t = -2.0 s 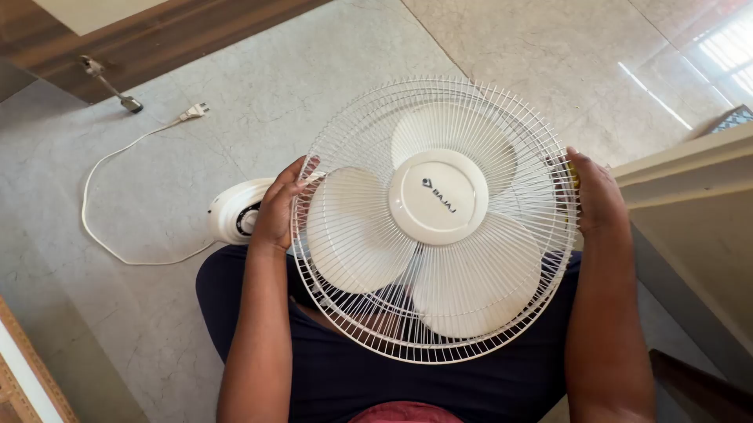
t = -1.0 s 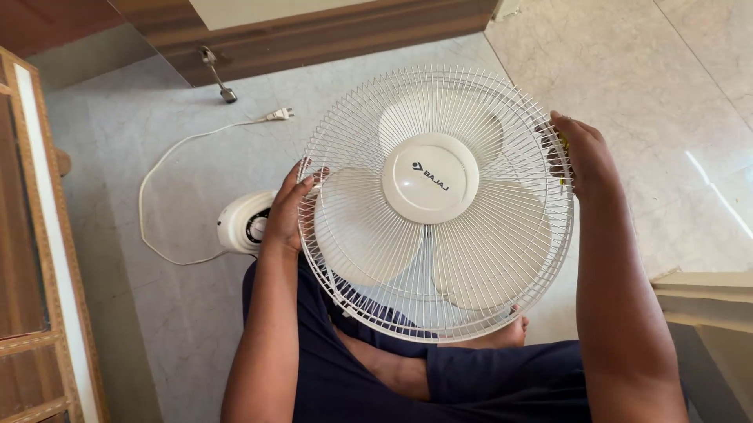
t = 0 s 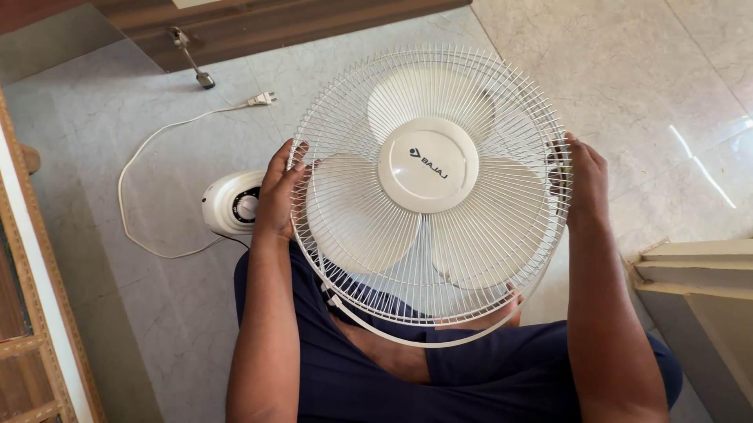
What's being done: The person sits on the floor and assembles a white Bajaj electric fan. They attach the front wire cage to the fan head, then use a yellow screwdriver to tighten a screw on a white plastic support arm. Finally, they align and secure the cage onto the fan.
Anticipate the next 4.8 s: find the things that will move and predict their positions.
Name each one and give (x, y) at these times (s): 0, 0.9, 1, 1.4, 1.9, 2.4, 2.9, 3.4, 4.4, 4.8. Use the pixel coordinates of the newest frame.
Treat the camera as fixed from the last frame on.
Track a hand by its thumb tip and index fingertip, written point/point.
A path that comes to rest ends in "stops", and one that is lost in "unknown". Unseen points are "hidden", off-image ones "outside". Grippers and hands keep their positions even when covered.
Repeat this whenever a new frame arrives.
white Bajaj wire fan cage: (427, 166) (427, 158) (428, 156) (415, 154) (408, 150) (435, 166) (431, 170) (420, 175) (430, 181) (426, 175)
white plastic cage rim ring: (433, 344) (441, 342) (444, 340) (442, 334) (429, 338) (427, 339) (429, 339) (428, 338) (439, 330) (435, 314)
yellow screwdriver: (574, 159) (574, 166) (577, 167) (576, 155) (568, 174) (569, 170) (569, 166) (570, 162) (550, 109) (552, 90)
left hand: (300, 164)/(296, 140) (291, 162)/(288, 140) (289, 160)/(284, 141) (239, 80)/(260, 79) (318, 111)/(306, 112) (330, 117)/(310, 106) (325, 137)/(308, 109) (319, 132)/(303, 108) (313, 100)/(317, 106) (315, 93)/(329, 103)
right hand: (573, 137)/(554, 142) (574, 139)/(561, 144) (574, 145)/(565, 147) (563, 149)/(558, 148) (576, 140)/(556, 152) (573, 138)/(555, 146) (574, 137)/(554, 147) (568, 150)/(555, 140) (545, 110)/(536, 108) (542, 87)/(532, 90)

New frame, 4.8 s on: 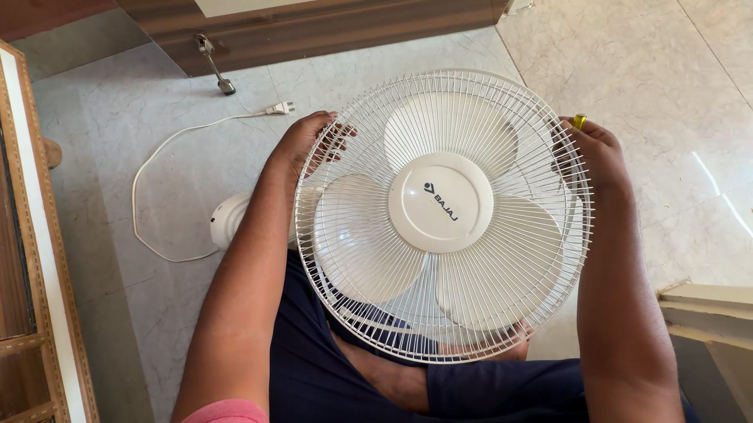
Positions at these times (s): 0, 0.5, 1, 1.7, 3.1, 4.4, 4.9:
white Bajaj wire fan cage: (440, 202) (441, 200) (435, 204) (434, 207) (429, 222) (438, 179) (437, 183)
white plastic cage rim ring: (440, 348) (441, 346) (436, 340) (435, 334) (413, 347) (423, 351) (423, 354)
yellow screwdriver: (578, 126) (582, 126) (587, 128) (589, 133) (601, 268) (616, 208) (616, 208)
left hand: (334, 113)/(347, 123) (335, 112)/(340, 112) (334, 113)/(335, 116) (337, 112)/(339, 116) (348, 111)/(348, 111) (317, 116)/(328, 111) (317, 122)/(325, 116)
right hand: (568, 123)/(556, 124) (569, 121)/(560, 126) (564, 127)/(562, 135) (569, 131)/(565, 138) (594, 258)/(575, 259) (603, 197)/(593, 201) (603, 197)/(591, 199)

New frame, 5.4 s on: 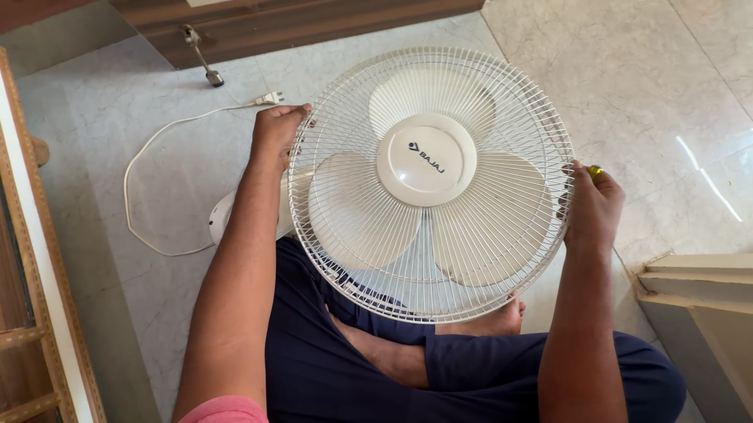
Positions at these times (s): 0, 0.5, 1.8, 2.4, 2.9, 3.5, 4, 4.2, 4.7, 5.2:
white Bajaj wire fan cage: (426, 160) (426, 161) (442, 151) (440, 153) (425, 152) (423, 143) stops
white plastic cage rim ring: (428, 321) (425, 322) (481, 305) (460, 314) (415, 308) (416, 304) (433, 309) (449, 309) (439, 309) (442, 306)
left hand: (308, 107)/(312, 110) (302, 111)/(308, 112) (313, 241)/(318, 223) (311, 238)/(315, 222) (303, 233)/(317, 225) (302, 229)/(317, 227) (304, 231)/(320, 234) (309, 229)/(324, 234) (306, 231)/(324, 244) (307, 230)/(326, 237)
right hand: (579, 163)/(570, 168) (582, 164)/(573, 170) (589, 160)/(583, 166) (589, 167)/(595, 174) (572, 160)/(571, 186) (574, 160)/(566, 183) (580, 168)/(572, 191) (581, 169)/(576, 195) (575, 161)/(576, 201) (572, 174)/(568, 194)

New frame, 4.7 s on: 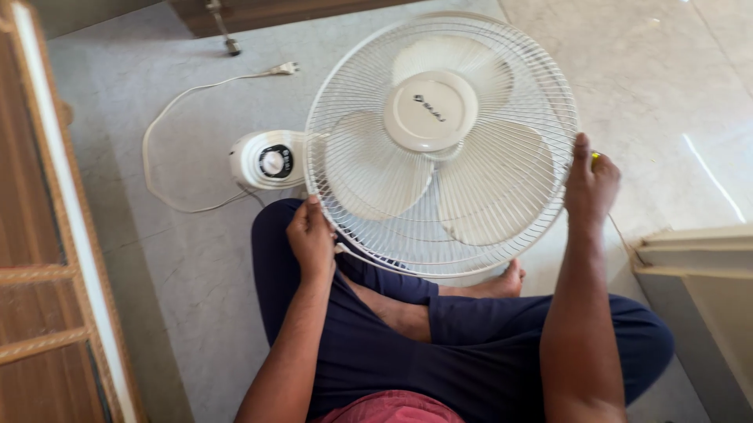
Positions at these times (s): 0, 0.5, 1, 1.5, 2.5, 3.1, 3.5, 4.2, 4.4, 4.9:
white Bajaj wire fan cage: (431, 113) (433, 112) (445, 117) (448, 119) (444, 122) (442, 125) (444, 126) (447, 130) stops
white plastic cage rim ring: (440, 276) (443, 275) (461, 279) (450, 279) (430, 273) (428, 272) (432, 272) (434, 276) stops
yellow screwdriver: (594, 157) (588, 159) (593, 167) (588, 171) (570, 177) (572, 176) (587, 156) (597, 162) (597, 160) hidden
left hand: (313, 196)/(331, 210) (314, 196)/(332, 204) (306, 181)/(316, 174) (312, 144)/(315, 123) (318, 141)/(313, 123) (314, 140)/(310, 126) (319, 143)/(311, 120) stops
right hand: (580, 136)/(579, 177) (576, 150)/(571, 171) (582, 159)/(576, 177) (577, 166)/(569, 182) (579, 156)/(571, 138) (580, 159)/(567, 142) (581, 153)/(569, 145) (589, 143)/(571, 156) (589, 142)/(570, 158) (586, 146)/(570, 151)

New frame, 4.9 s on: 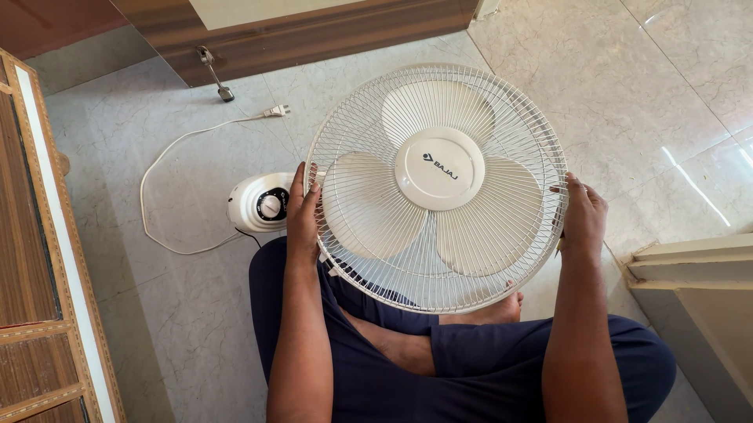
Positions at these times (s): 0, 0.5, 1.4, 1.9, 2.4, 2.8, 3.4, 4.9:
white plastic cage rim ring: (438, 313) (439, 314) (465, 311) (452, 314) (420, 307) (417, 305) (414, 306) (437, 312)
left hand: (317, 183)/(306, 164) (301, 183)/(308, 165) (308, 182)/(317, 166) (306, 183)/(316, 168) (330, 182)/(314, 163) (331, 183)/(314, 163) (325, 178)/(313, 165) (317, 181)/(312, 168)
right hand: (573, 176)/(558, 180) (573, 176)/(558, 180) (582, 173)/(561, 178) (583, 176)/(582, 181) (574, 172)/(557, 177) (576, 172)/(553, 169) (574, 171)/(572, 179) (568, 173)/(556, 182)

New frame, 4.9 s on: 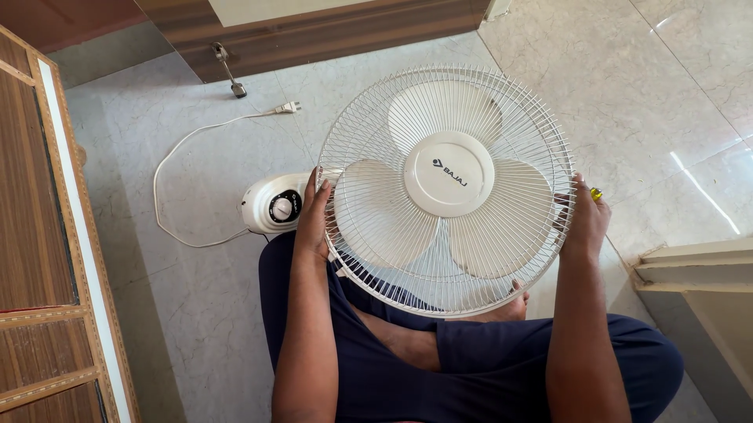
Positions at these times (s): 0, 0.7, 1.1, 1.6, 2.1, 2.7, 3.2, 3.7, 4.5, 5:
white Bajaj wire fan cage: (448, 174) (450, 176) (448, 176) (447, 176) (452, 172) (455, 160) (459, 160) (450, 162) (441, 171) (443, 184)
white plastic cage rim ring: (445, 316) (447, 317) (445, 316) (445, 315) (462, 313) (475, 307) (475, 310) (456, 311) (435, 313) (446, 320)
right hand: (581, 178)/(568, 188) (585, 173)/(570, 189) (582, 177)/(567, 190) (581, 177)/(566, 189) (584, 178)/(572, 189) (589, 177)/(580, 182) (594, 176)/(585, 178) (580, 181)/(576, 179) (580, 177)/(569, 181) (581, 176)/(571, 190)

